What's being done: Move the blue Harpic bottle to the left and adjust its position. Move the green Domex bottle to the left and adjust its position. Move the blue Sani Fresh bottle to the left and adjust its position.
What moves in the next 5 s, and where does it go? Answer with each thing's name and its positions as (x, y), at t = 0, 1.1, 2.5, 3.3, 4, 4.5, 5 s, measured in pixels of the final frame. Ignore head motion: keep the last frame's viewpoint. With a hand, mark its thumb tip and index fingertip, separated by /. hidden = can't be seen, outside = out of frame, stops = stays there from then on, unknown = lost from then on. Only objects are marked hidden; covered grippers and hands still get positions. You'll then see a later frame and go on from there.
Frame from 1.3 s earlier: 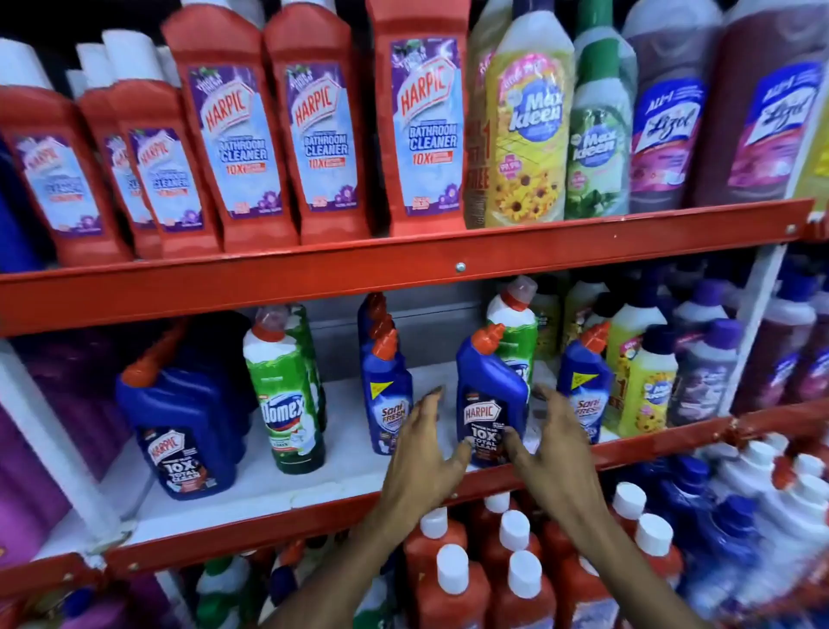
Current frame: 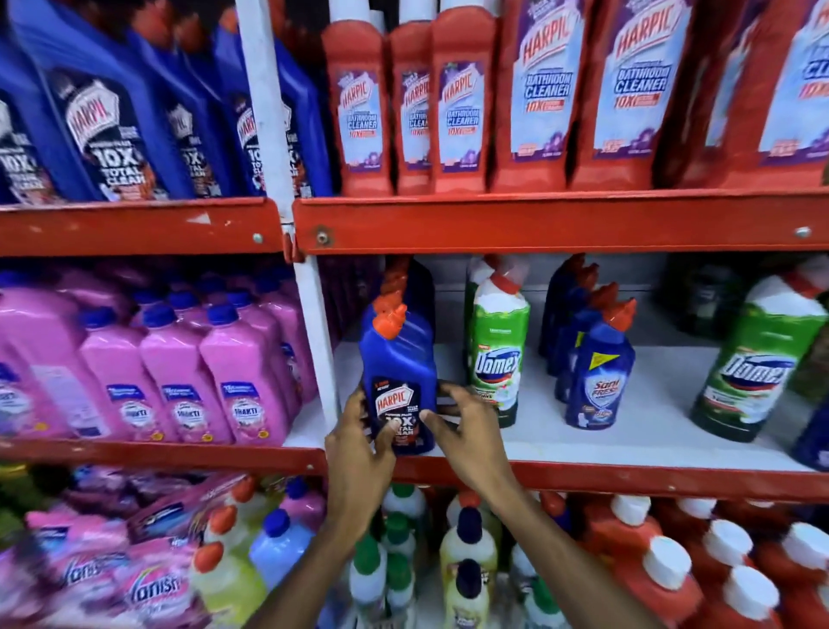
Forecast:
blue Sani Fresh bottle: (816, 438) (816, 438) (816, 438) (816, 438) (660, 388) (604, 398) (610, 392)
left hand: (391, 426)/(375, 386) (715, 410)/(692, 360) (493, 418)/(463, 374) (812, 461)/(785, 396) (666, 423)/(655, 395) (596, 431)/(570, 390) (618, 426)/(576, 381)
right hand: (425, 412)/(430, 387) (770, 425)/(802, 386) (545, 420)/(546, 383) outside (709, 424)/(707, 394) (643, 432)/(648, 390) (630, 433)/(621, 386)

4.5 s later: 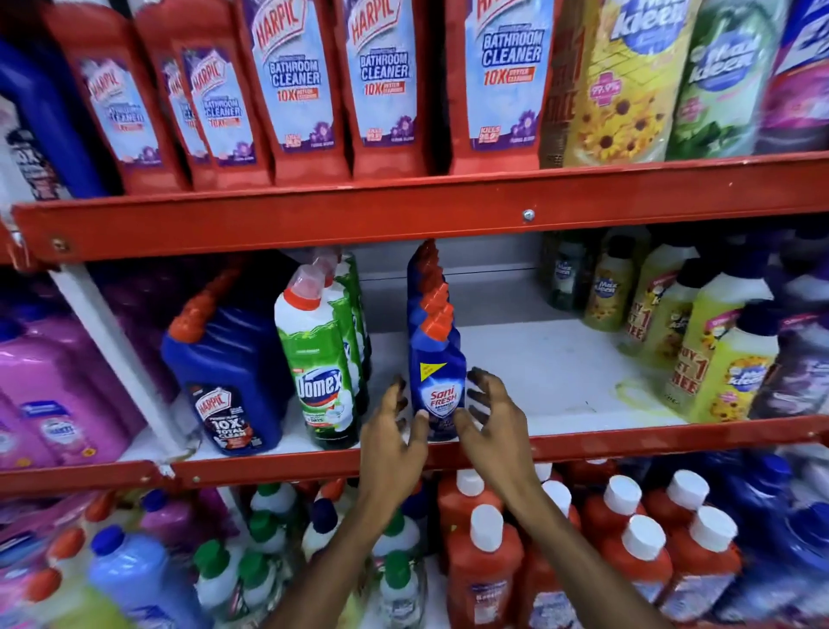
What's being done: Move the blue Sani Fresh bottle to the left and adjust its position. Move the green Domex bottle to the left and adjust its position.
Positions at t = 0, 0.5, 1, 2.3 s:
left hand: (420, 414)/(402, 376) (430, 407)/(410, 367) (312, 421)/(278, 387) (211, 421)/(183, 385)
right hand: (461, 411)/(471, 370) (456, 412)/(452, 367) (360, 423)/(358, 381) (247, 424)/(254, 386)

